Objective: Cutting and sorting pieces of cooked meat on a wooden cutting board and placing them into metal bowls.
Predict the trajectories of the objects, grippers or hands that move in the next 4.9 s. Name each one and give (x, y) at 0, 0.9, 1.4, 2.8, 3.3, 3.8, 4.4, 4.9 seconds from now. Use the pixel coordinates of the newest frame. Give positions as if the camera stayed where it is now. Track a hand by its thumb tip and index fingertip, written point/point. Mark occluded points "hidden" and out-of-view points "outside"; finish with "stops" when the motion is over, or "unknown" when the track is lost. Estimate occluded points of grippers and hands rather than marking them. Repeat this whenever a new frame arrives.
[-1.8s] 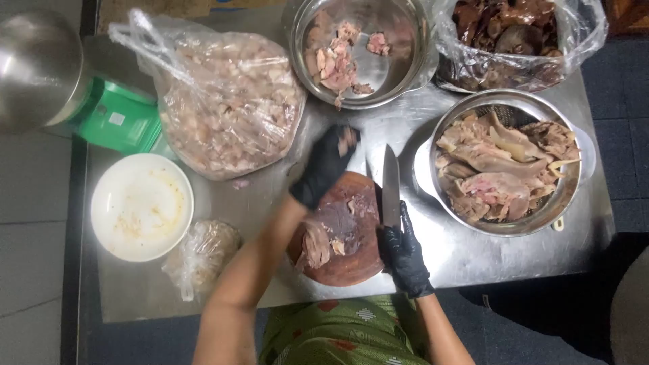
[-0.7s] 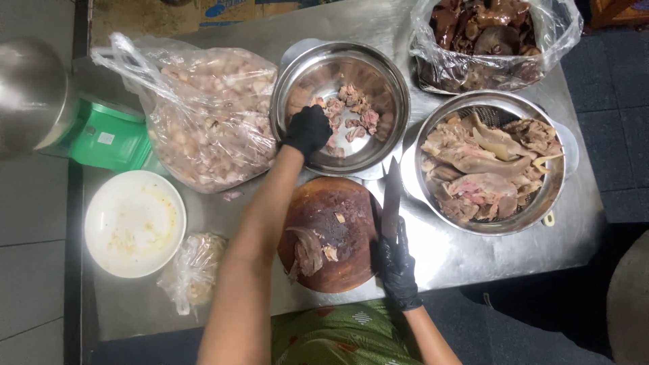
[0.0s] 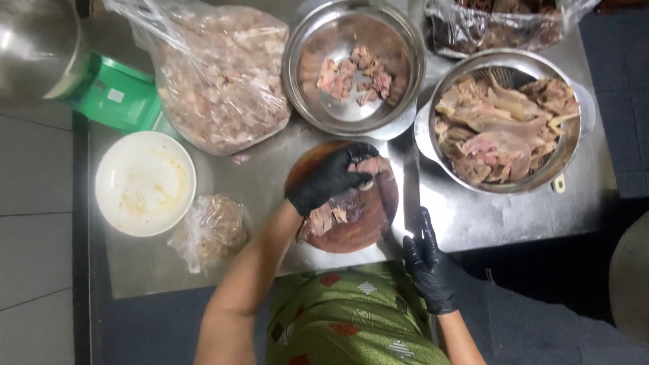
kitchen knife with black handle: (412, 203) (348, 192) (385, 185) (334, 196) stops
pinkish chunk of cooked meat: (371, 166) (349, 179) (350, 178) (367, 233) (367, 204) (341, 183) (338, 189) (338, 189)
left hand: (372, 178)/(379, 160) (350, 205)/(348, 196) (345, 186)/(341, 184) (370, 210)/(359, 199) (364, 201)/(358, 186) (347, 196)/(343, 192) (362, 203)/(358, 191) (356, 211)/(358, 192)
right hand: (406, 244)/(426, 211) (366, 235)/(371, 218) (403, 245)/(395, 217) (368, 218)/(378, 207) (369, 198)/(359, 201) (375, 180)/(366, 166) (375, 194)/(365, 180) (361, 200)/(362, 191)

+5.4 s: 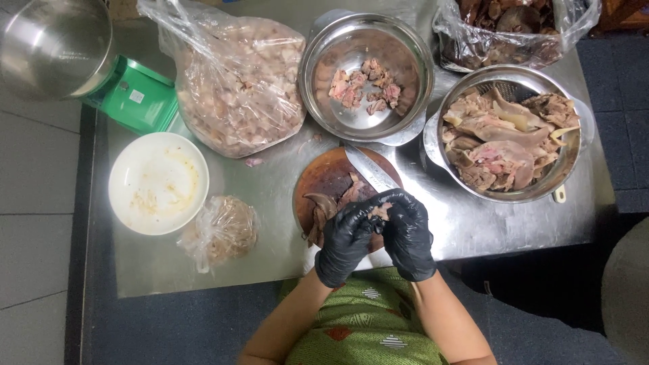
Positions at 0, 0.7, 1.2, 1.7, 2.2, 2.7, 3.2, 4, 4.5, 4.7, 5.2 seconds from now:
small scrap of cooked meat: (380, 211) (374, 203) (362, 204) (360, 209) (354, 206) (358, 217) (360, 218) (359, 220) (357, 215) (354, 220) (357, 221)
left hand: (373, 216)/(375, 203) (366, 205)/(368, 194) (359, 203)/(356, 197) (365, 206)/(364, 194) (366, 202)/(363, 186) (357, 206)/(356, 195) (355, 199)/(359, 209) (357, 204)/(361, 210) (355, 208)/(358, 206) stops
right hand: (382, 201)/(380, 193) (374, 208)/(370, 196) (368, 199)/(364, 194) (363, 205)/(359, 199) (357, 210)/(352, 192) (352, 217)/(351, 198) (363, 218)/(361, 206) (367, 228)/(360, 213) (358, 223)/(358, 209) stops

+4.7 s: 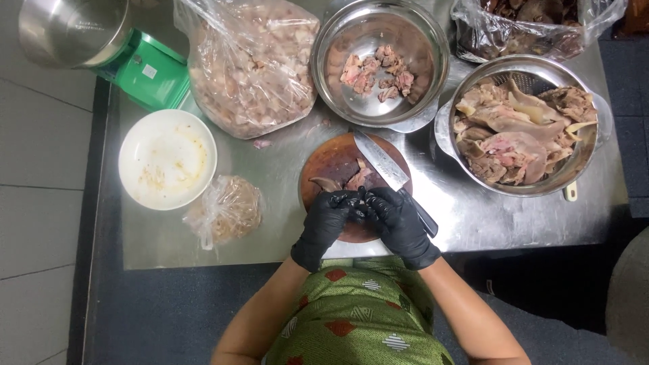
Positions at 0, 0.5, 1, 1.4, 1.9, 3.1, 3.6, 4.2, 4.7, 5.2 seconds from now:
small scrap of cooked meat: (360, 205) (362, 206) (371, 203) (367, 202) (367, 197) (384, 198) (379, 211) (346, 203) stops
left hand: (356, 194)/(361, 192) (361, 193)/(363, 192) (359, 193)/(360, 188) (370, 203)/(365, 190) (357, 193)/(357, 187) (371, 197)/(368, 202) (379, 206)/(379, 214) (340, 206)/(342, 216) (332, 214)/(331, 200) (348, 187)/(347, 196)
right hand: (365, 208)/(363, 201) (367, 206)/(364, 199) (360, 202)/(364, 191) (373, 191)/(371, 187) (362, 202)/(356, 186) (375, 182)/(370, 181) (374, 193)/(370, 201) (346, 192)/(345, 199) (347, 206)/(342, 188) (345, 207)/(347, 194)

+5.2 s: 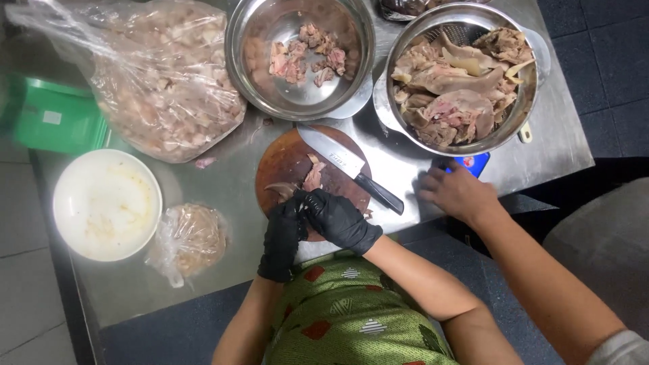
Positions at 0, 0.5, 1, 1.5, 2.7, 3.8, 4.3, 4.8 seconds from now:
small scrap of cooked meat: (304, 206) (311, 208) (307, 213) (305, 211) (328, 198) (319, 195) (308, 194) (309, 193)
left hand: (306, 187)/(309, 195) (323, 208)/(316, 192) (307, 204)/(305, 213) (300, 212)/(297, 214) (310, 186)/(319, 186) (322, 197)/(321, 187) (316, 193)/(309, 181) (311, 196)/(306, 189)
right hand: (304, 213)/(303, 199) (309, 213)/(304, 200) (314, 216)/(310, 201) (311, 215)/(306, 200) (321, 195)/(323, 178) (322, 201)/(321, 195) (323, 197)/(320, 194) (316, 200)/(313, 191)

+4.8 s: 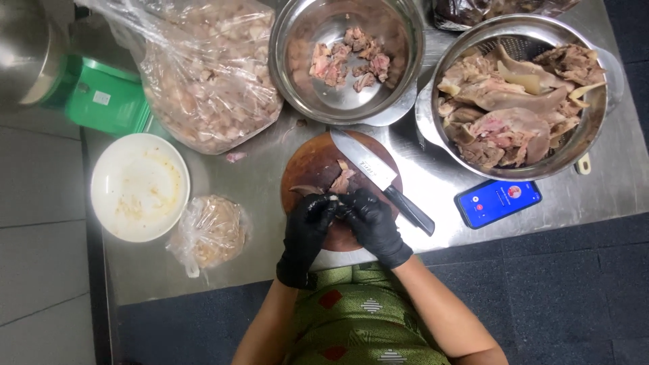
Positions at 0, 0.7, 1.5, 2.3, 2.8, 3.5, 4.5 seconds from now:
pinkish chunk of cooked meat: (342, 179) (342, 179) (342, 179) (342, 179) (342, 179) (337, 177) (305, 181)
small scrap of cooked meat: (334, 200) (340, 198) (368, 186) (350, 204) hidden hidden hidden
left hand: (335, 203)/(331, 196) (342, 199)/(338, 194) (274, 184)/(265, 164) (355, 197)/(354, 185) (330, 83)/(301, 45) (332, 164)/(329, 157) (348, 170)/(349, 158)
right hand: (340, 208)/(338, 199) (344, 205)/(343, 202) (375, 174)/(369, 155) (353, 205)/(350, 195) (377, 224)/(362, 206) (384, 209)/(386, 186) (389, 224)/(392, 196)

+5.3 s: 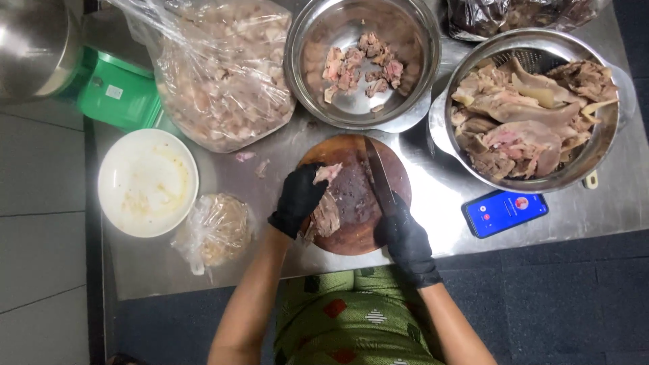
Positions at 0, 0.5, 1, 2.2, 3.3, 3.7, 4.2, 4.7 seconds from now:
kitchen knife with black handle: (382, 189) (381, 204) (361, 196) (361, 213) (336, 168) (369, 215) (372, 206) (363, 192)
pinkish chunk of cooked meat: (327, 173) (356, 185) (348, 190) (340, 192) (340, 200) (337, 195) (334, 193) (329, 198)
left hand: (335, 182)/(330, 166) (350, 198)/(349, 185) (343, 196)/(336, 182) (345, 195)/(335, 188) (341, 203)/(339, 196) (337, 199)/(332, 192) (338, 194)/(332, 190) (334, 198)/(330, 193)
right hand: (379, 224)/(385, 196) (386, 242)/(394, 210) (407, 239)/(385, 219) (382, 256)/(375, 211) (350, 224)/(343, 190) (374, 271)/(378, 243) (368, 261)/(373, 249) (361, 252)/(363, 241)

